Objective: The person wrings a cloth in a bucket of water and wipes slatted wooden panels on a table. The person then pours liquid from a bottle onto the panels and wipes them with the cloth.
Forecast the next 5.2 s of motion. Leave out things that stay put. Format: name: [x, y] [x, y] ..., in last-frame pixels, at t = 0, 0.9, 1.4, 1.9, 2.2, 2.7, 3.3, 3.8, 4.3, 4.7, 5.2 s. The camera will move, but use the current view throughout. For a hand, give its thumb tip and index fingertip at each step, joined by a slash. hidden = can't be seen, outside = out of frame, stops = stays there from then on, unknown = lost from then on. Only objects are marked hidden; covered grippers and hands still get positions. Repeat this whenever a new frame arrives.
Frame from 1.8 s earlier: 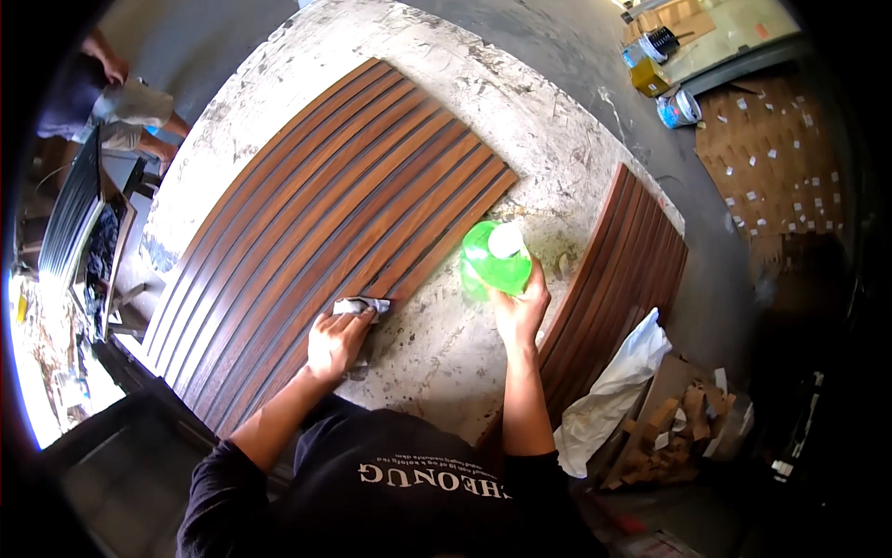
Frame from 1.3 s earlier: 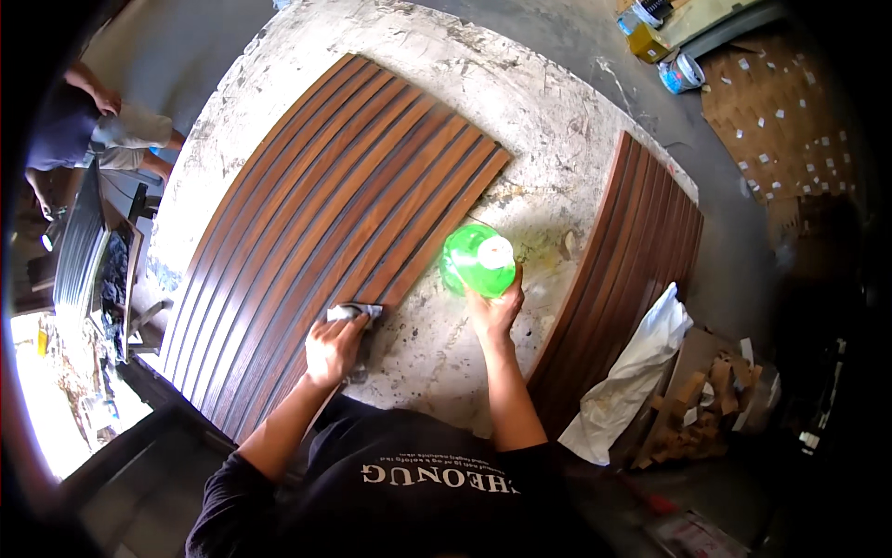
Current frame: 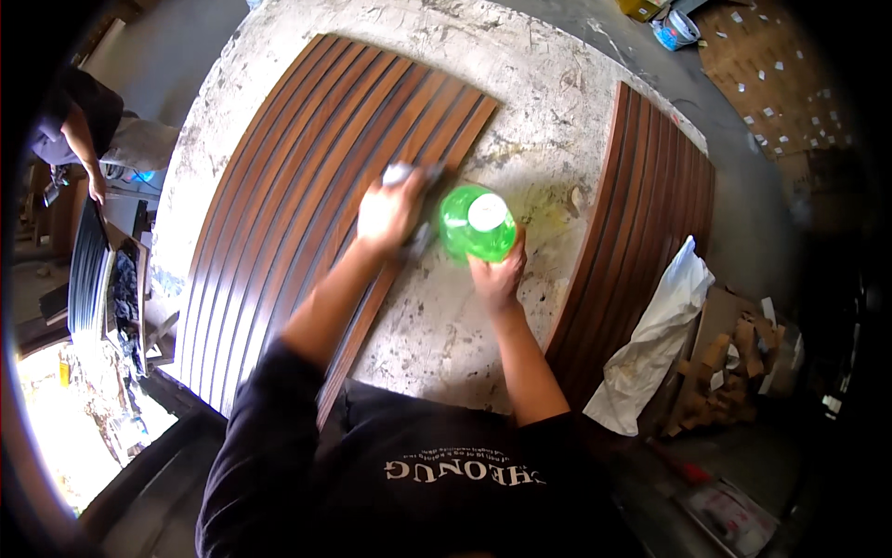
green plastic bottle with white cap: [477, 223] [480, 223] [476, 216] [474, 214] [468, 210] [481, 126] [463, 88] [508, 90] [513, 80] [553, 95] [552, 59]
small stained grey rag: [415, 188] [338, 292] [351, 235] [376, 195] [374, 180] [318, 175] [388, 114] [436, 136] [356, 103] [399, 80] [347, 121]
left hand: [416, 192]/[418, 181] [334, 293]/[336, 284] [347, 235]/[346, 222] [375, 202]/[373, 187] [378, 183]/[378, 169] [314, 179]/[316, 176] [385, 126]/[381, 106] [443, 136]/[452, 122] [352, 106]/[350, 101] [411, 86]/[401, 79] [351, 121]/[342, 116]
right hand: [468, 242]/[496, 221] [466, 238]/[501, 217] [471, 245]/[508, 227] [472, 247]/[511, 225] [459, 252]/[496, 229] [521, 174]/[507, 133] [508, 127]/[491, 97] [540, 134]/[532, 96] [523, 118]/[543, 98] [551, 122]/[582, 116] [488, 126]/[503, 99]

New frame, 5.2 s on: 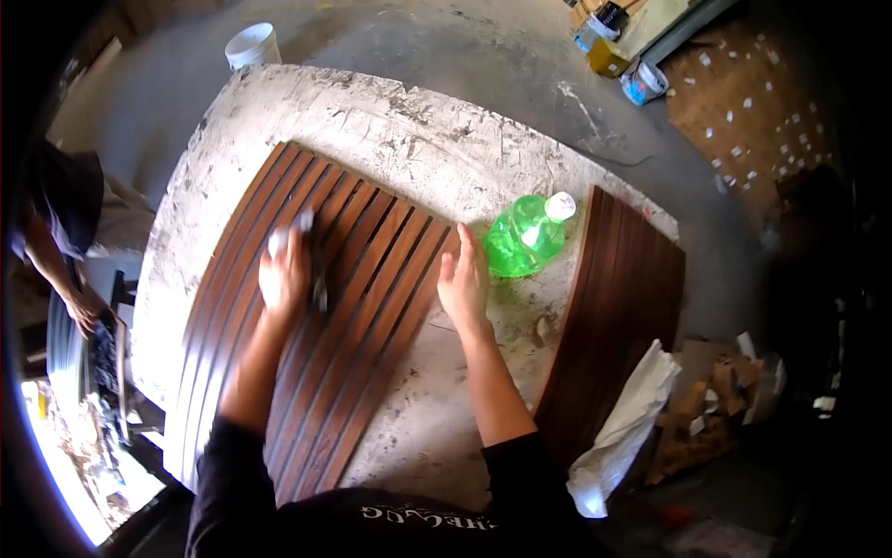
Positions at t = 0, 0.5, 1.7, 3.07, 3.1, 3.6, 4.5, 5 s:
small stained grey rag: [305, 247] [352, 314] [333, 233] [341, 199] [347, 203] [323, 214] [304, 221] [299, 204]
left hand: [309, 247]/[300, 241] [348, 299]/[347, 286] [325, 227]/[322, 204] [338, 202]/[338, 196] [342, 182]/[341, 176] [320, 205]/[319, 197] [298, 213]/[294, 200] [293, 193]/[290, 184]
right hand: [449, 254]/[465, 225] [448, 255]/[462, 227] [441, 253]/[449, 224] [438, 257]/[445, 226] [433, 255]/[439, 225] [435, 256]/[442, 226] [442, 260]/[450, 226] [447, 259]/[454, 228]

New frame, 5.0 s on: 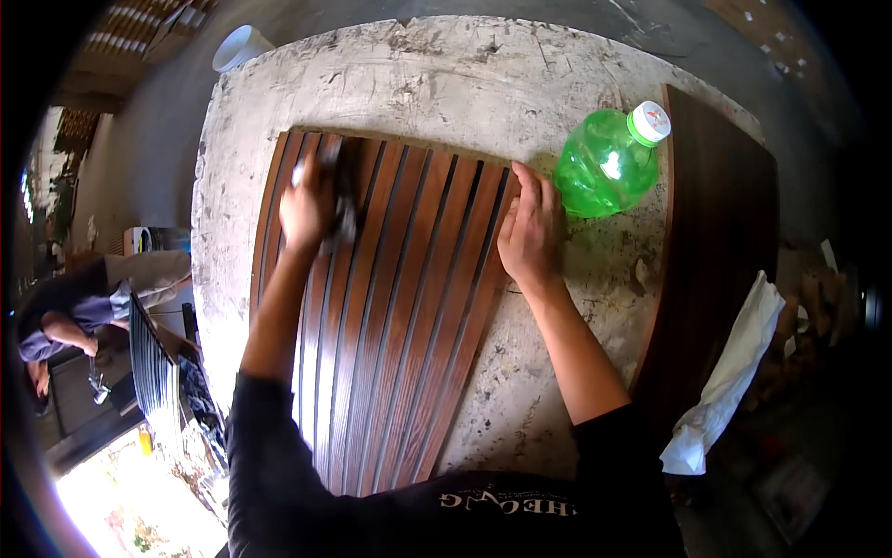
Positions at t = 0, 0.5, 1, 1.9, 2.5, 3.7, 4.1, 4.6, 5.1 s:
small stained grey rag: [333, 183] [330, 227] [330, 242] [319, 220] [290, 169] [320, 197] [293, 222] [286, 203] [284, 292]
left hand: [322, 174]/[316, 165] [320, 213]/[316, 207] [318, 229]/[313, 209] [312, 200]/[311, 191] [281, 145]/[275, 148] [308, 178]/[308, 168] [278, 197]/[278, 192] [269, 181]/[271, 176] [262, 286]/[264, 282]
right hand: [521, 205]/[520, 166] [528, 207]/[525, 165] [532, 205]/[531, 164] [530, 208]/[528, 169] [515, 209]/[512, 166] [539, 209]/[536, 169] stops

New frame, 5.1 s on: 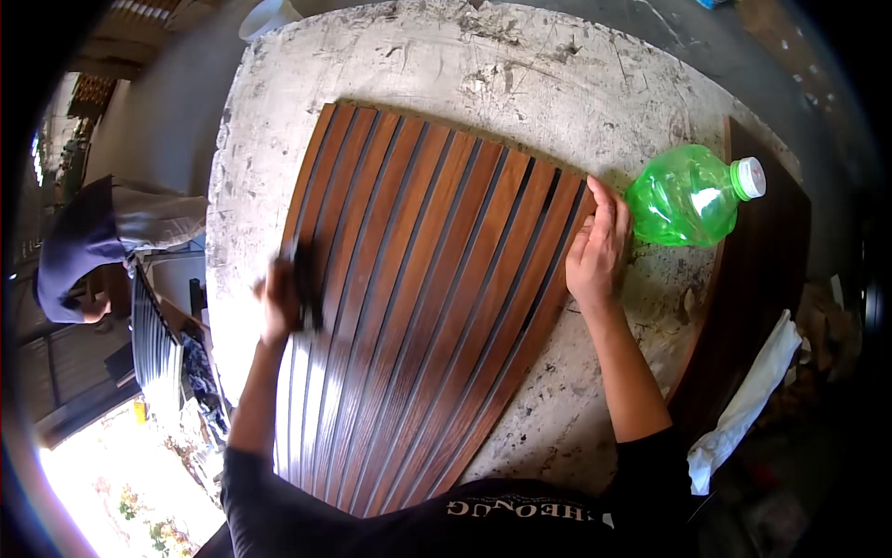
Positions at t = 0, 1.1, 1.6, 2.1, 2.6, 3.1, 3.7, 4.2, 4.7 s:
small stained grey rag: [300, 283] [360, 284] [434, 352] [501, 332] [453, 442] [463, 355] [438, 313] [466, 304] [431, 234]
left hand: [276, 275]/[278, 270] [348, 273]/[344, 254] [426, 337]/[426, 315] [508, 308]/[511, 299] [456, 423]/[459, 415] [451, 353]/[454, 335] [429, 308]/[424, 293] [444, 310]/[441, 293] [424, 242]/[421, 235]
right hand: [591, 223]/[591, 176] [586, 220]/[591, 172] [574, 214]/[584, 172] [584, 213]/[615, 172] [586, 199]/[601, 165] [656, 320]/[681, 303] [716, 382]/[735, 370] [570, 288]/[601, 250] [526, 237]/[562, 189]

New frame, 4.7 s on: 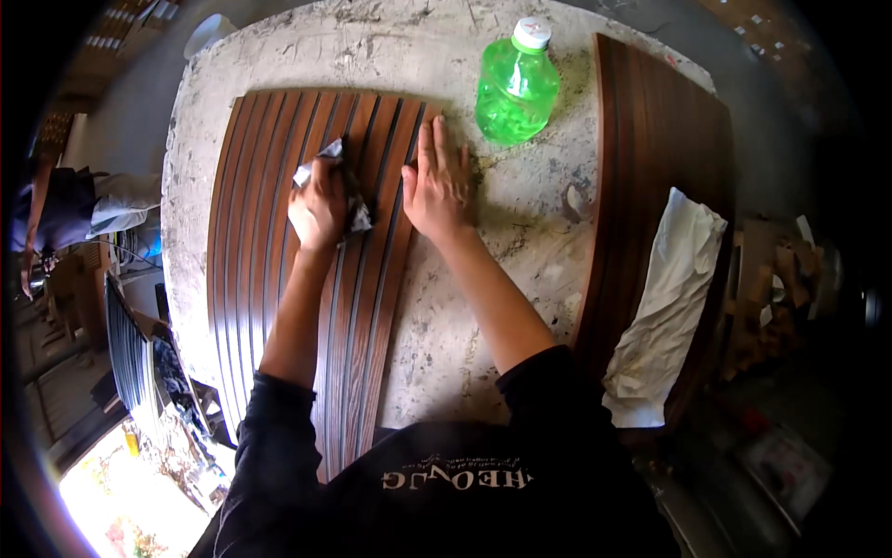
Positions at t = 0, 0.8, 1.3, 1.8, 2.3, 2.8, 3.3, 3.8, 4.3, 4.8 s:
small stained grey rag: [339, 180] [364, 299] [361, 314] [326, 346] stops
large white cloth: [669, 307] [669, 307] [669, 307] [669, 307] [669, 307] [669, 307] [642, 334] [496, 334] [562, 304] [484, 317]
left hand: [333, 187]/[331, 182] [360, 286]/[362, 273] [351, 313]/[351, 302] [319, 346]/[317, 337] [315, 339]/[312, 330] [311, 338]/[309, 329] [318, 343]/[315, 333] [323, 345]/[319, 339] stops
right hand: [408, 167]/[434, 124] [426, 151]/[444, 108] [411, 204]/[451, 144] [564, 311]/[463, 292] [650, 320]/[700, 302] [641, 315]/[686, 305] [656, 325]/[670, 322] [526, 280]/[533, 251] [658, 280]/[661, 242] [488, 262]/[488, 212]

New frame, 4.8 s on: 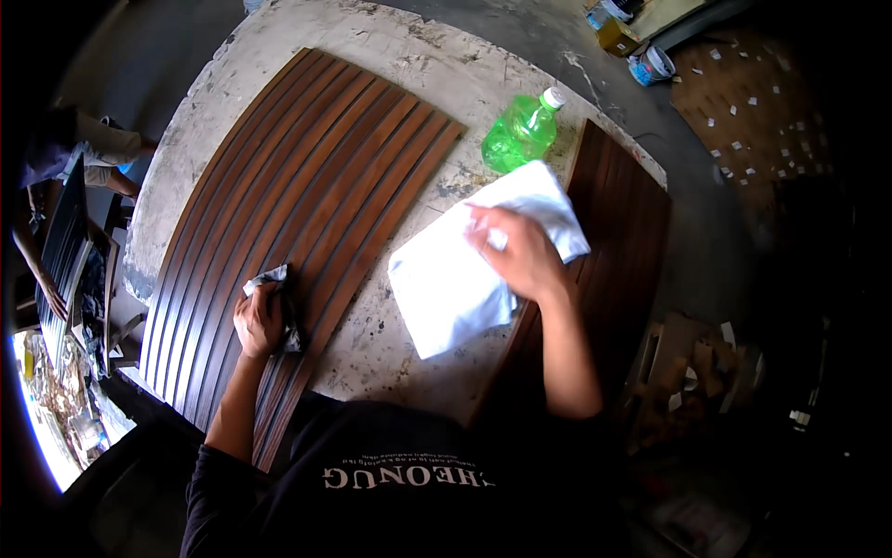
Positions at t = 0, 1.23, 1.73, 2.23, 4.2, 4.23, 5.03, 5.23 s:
small stained grey rag: [279, 297] [281, 295] [281, 298] [284, 304] [343, 180] [361, 155] [347, 147] [243, 291]
large white cloth: [478, 258] [451, 338] [497, 242] [566, 358] [571, 320] stops
left hand: [275, 294]/[273, 287] [273, 294]/[271, 283] [276, 294]/[273, 287] [282, 302]/[279, 292] [339, 190]/[339, 176] [361, 156]/[361, 144] [344, 146]/[342, 141] [244, 286]/[247, 273]
right hand: [471, 239]/[478, 206] [463, 345]/[433, 314] [488, 228]/[513, 219] [608, 361]/[601, 341] [450, 139]/[463, 114] stops

